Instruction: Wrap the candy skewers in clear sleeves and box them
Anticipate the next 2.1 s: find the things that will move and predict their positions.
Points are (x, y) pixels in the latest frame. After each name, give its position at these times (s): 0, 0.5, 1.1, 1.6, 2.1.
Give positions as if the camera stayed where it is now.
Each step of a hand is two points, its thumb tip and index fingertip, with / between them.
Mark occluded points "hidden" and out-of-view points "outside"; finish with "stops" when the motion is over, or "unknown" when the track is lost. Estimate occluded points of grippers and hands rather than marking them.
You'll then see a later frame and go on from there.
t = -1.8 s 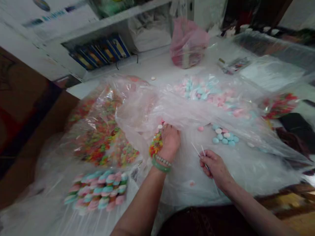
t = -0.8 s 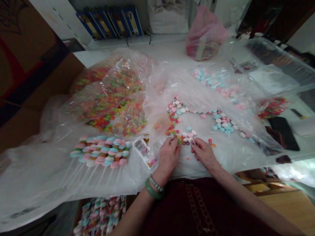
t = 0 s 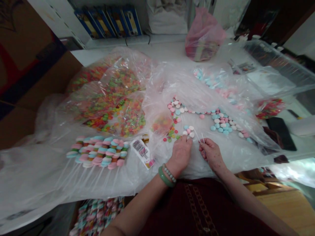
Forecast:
white stick threaded with candy: (198, 137) (199, 136) (223, 132) (210, 138) (207, 152)
bare white stick: (203, 139) (204, 139) (229, 136) (215, 146) (213, 139)
left hand: (190, 145)/(192, 144) (179, 142)/(179, 138) (196, 138)/(197, 136) (209, 151)/(209, 143) (205, 151)/(206, 154)
right hand: (200, 142)/(200, 144) (201, 142)/(200, 144) (223, 138)/(223, 138) (209, 147)/(209, 150) (205, 149)/(206, 150)

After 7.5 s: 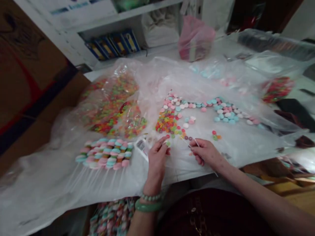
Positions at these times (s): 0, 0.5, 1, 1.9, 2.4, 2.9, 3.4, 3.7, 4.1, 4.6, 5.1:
white stick threaded with candy: (184, 140) (177, 148) (181, 147) (183, 148) (184, 149) (186, 149) (190, 141) (201, 134) (201, 133) (193, 141) (184, 148)
bare white stick: (198, 144) (186, 150) (189, 149) (192, 148) (194, 150) (191, 149) (198, 143) (211, 136) (212, 136) (205, 145) (193, 152)
white marshmallow pieces: (166, 143) (168, 143) (171, 141) (176, 142) (176, 142) (185, 148) (190, 141) (201, 134) (201, 133) (193, 142) (185, 149)
green gummy ring: hidden (164, 141) (167, 140) (172, 140) (172, 140) (181, 143) (172, 140) hidden hidden hidden hidden
left hand: (169, 143)/(168, 137) (168, 142)/(167, 136) (171, 140)/(169, 135) (176, 140)/(176, 137) (175, 139)/(176, 138) (179, 143)/(180, 139) (174, 143)/(173, 135) (175, 144)/(180, 140) (192, 137)/(195, 139) (180, 135)/(180, 139) (178, 141)/(179, 142)
right hand: (192, 149)/(190, 149) (187, 154)/(182, 156) (190, 153)/(186, 156) (193, 153)/(193, 159) (193, 154)/(192, 159) (192, 152)/(192, 159) (196, 146)/(196, 151) (207, 140)/(207, 144) (207, 139)/(207, 143) (201, 147)/(202, 151) (194, 155)/(192, 159)

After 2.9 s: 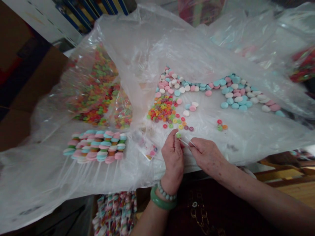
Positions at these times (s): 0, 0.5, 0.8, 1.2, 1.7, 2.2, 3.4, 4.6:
white stick threaded with candy: (185, 142) (189, 133) (203, 125) (203, 123) (193, 134) (183, 142) (181, 137) (201, 122)
bare white stick: (190, 142) (199, 135) (215, 127) (217, 126) (208, 138) (193, 146) (193, 138) (215, 125)
white marshmallow pieces: (183, 141) (189, 133) (203, 125) (203, 123) (194, 134) (184, 142) (181, 138) (203, 122)
green gummy ring: (179, 136) (169, 132) hidden hidden hidden hidden hidden (199, 119)
left hand: (177, 135)/(178, 130) (171, 136)/(169, 126) (172, 137)/(178, 133) (193, 128)/(196, 130) (177, 127)/(177, 131) (175, 134)/(176, 135) (175, 130)/(175, 130) (185, 116)/(185, 113)
right hand: (191, 146)/(192, 154) (196, 139)/(196, 145) (210, 132)/(209, 136) (210, 130)/(210, 135) (203, 141)/(203, 146) (194, 149)/(191, 154) (191, 142)/(192, 148) (205, 128)/(206, 134)

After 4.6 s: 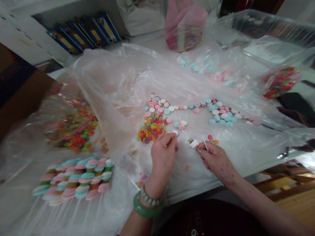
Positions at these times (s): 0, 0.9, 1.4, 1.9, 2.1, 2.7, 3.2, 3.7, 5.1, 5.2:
white stick threaded with candy: (193, 143) (201, 136) (186, 158) (176, 164) (177, 165) (174, 159) (187, 149) (185, 149) (176, 162) (176, 161)
bare white stick: (206, 146) (214, 141) (200, 159) (189, 165) (187, 165) (179, 158) (203, 153) (201, 152) (192, 165) (191, 161)
white marshmallow pieces: (194, 144) (202, 138) (189, 159) (180, 165) (180, 166) (174, 159) (191, 152) (189, 152) (180, 164) (180, 163)
green gummy ring: (190, 140) (198, 133) (184, 157) (174, 163) (175, 164) (182, 155) (187, 149) (185, 149) hidden hidden
pink and white marshmallow pair: (175, 133) (170, 141) (167, 147) (160, 157) (162, 157) (170, 155) (183, 146) (180, 145) (172, 159) (172, 158)
left hand: (176, 138)/(177, 134) (186, 130)/(189, 128) (168, 145)/(168, 141) (160, 156)/(160, 149) (163, 154)/(164, 150) (168, 156)/(169, 148) (158, 149)/(159, 146) (168, 149)/(171, 147) (167, 152)/(171, 150) (168, 152)/(172, 149)
right hand: (197, 150)/(199, 156) (205, 144)/(207, 150) (196, 163)/(196, 168) (186, 170)/(187, 177) (186, 170)/(187, 177) (178, 165)/(176, 171) (196, 157)/(197, 161) (195, 157)/(195, 160) (188, 169)/(185, 173) (189, 168)/(188, 174)

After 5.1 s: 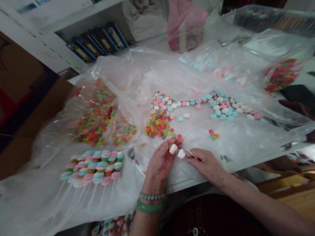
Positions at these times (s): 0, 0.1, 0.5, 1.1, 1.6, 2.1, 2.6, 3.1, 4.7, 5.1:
white stick threaded with candy: (177, 151) (178, 151) (178, 149) (194, 132) (194, 131) (195, 132) (195, 131) (195, 132) (178, 153) (178, 153)
bare white stick: (192, 155) (191, 152) (187, 148) (210, 139) (210, 139) (210, 139) (210, 138) (210, 139) (192, 156) (192, 156)
white marshmallow pieces: (181, 154) (182, 153) (180, 151) (198, 136) (198, 136) (198, 136) (198, 135) (198, 136) (183, 157) (183, 156)
green gummy ring: hidden hidden hidden (195, 133) (195, 133) (195, 133) (196, 133) (196, 133) (179, 154) (179, 154)
pink and white marshmallow pair: (173, 149) (174, 148) (176, 147) (192, 129) (192, 129) (192, 129) (193, 128) (193, 129) (175, 151) (175, 151)
pink marshmallow: (172, 116) (172, 116) (172, 116) (173, 116) (179, 125) (179, 125) (179, 125) hidden (164, 147) (165, 146)
left hand: (169, 142)/(173, 141) (170, 142)/(173, 141) (174, 142)/(177, 141) (173, 116)/(175, 117) (180, 126)/(182, 127) (175, 116)/(177, 118) (174, 120)/(176, 121) (178, 126)/(182, 122) (162, 143)/(164, 139) (167, 145)/(167, 139)
right hand: (188, 158)/(186, 162) (189, 158)/(189, 163) (184, 153)/(183, 158) (201, 142)/(202, 145) (201, 141)/(202, 145) (201, 141)/(202, 145) (202, 141)/(202, 146) (201, 141)/(201, 145) (188, 159)/(189, 166) (187, 158)/(189, 164)

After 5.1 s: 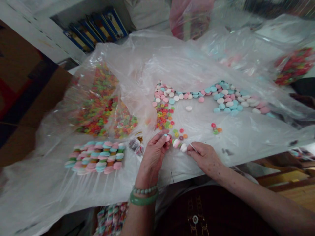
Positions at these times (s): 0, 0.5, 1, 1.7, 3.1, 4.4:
white stick threaded with candy: (180, 146) (179, 145) (176, 143) (135, 168) hidden hidden
bare white stick: (193, 148) (195, 148) (188, 146) (153, 163) (204, 125) (231, 119)
white marshmallow pieces: (184, 148) (184, 147) (180, 146) (136, 169) hidden hidden
left hand: (169, 136)/(168, 131) (168, 134)/(169, 130) (170, 135)/(173, 134) (113, 162)/(122, 147) (128, 156)/(133, 149) (194, 101)/(197, 103)
right hand: (188, 151)/(190, 156) (189, 151)/(191, 157) (185, 149)/(186, 155) (140, 174)/(150, 177) (204, 130)/(201, 125) (235, 124)/(228, 125)

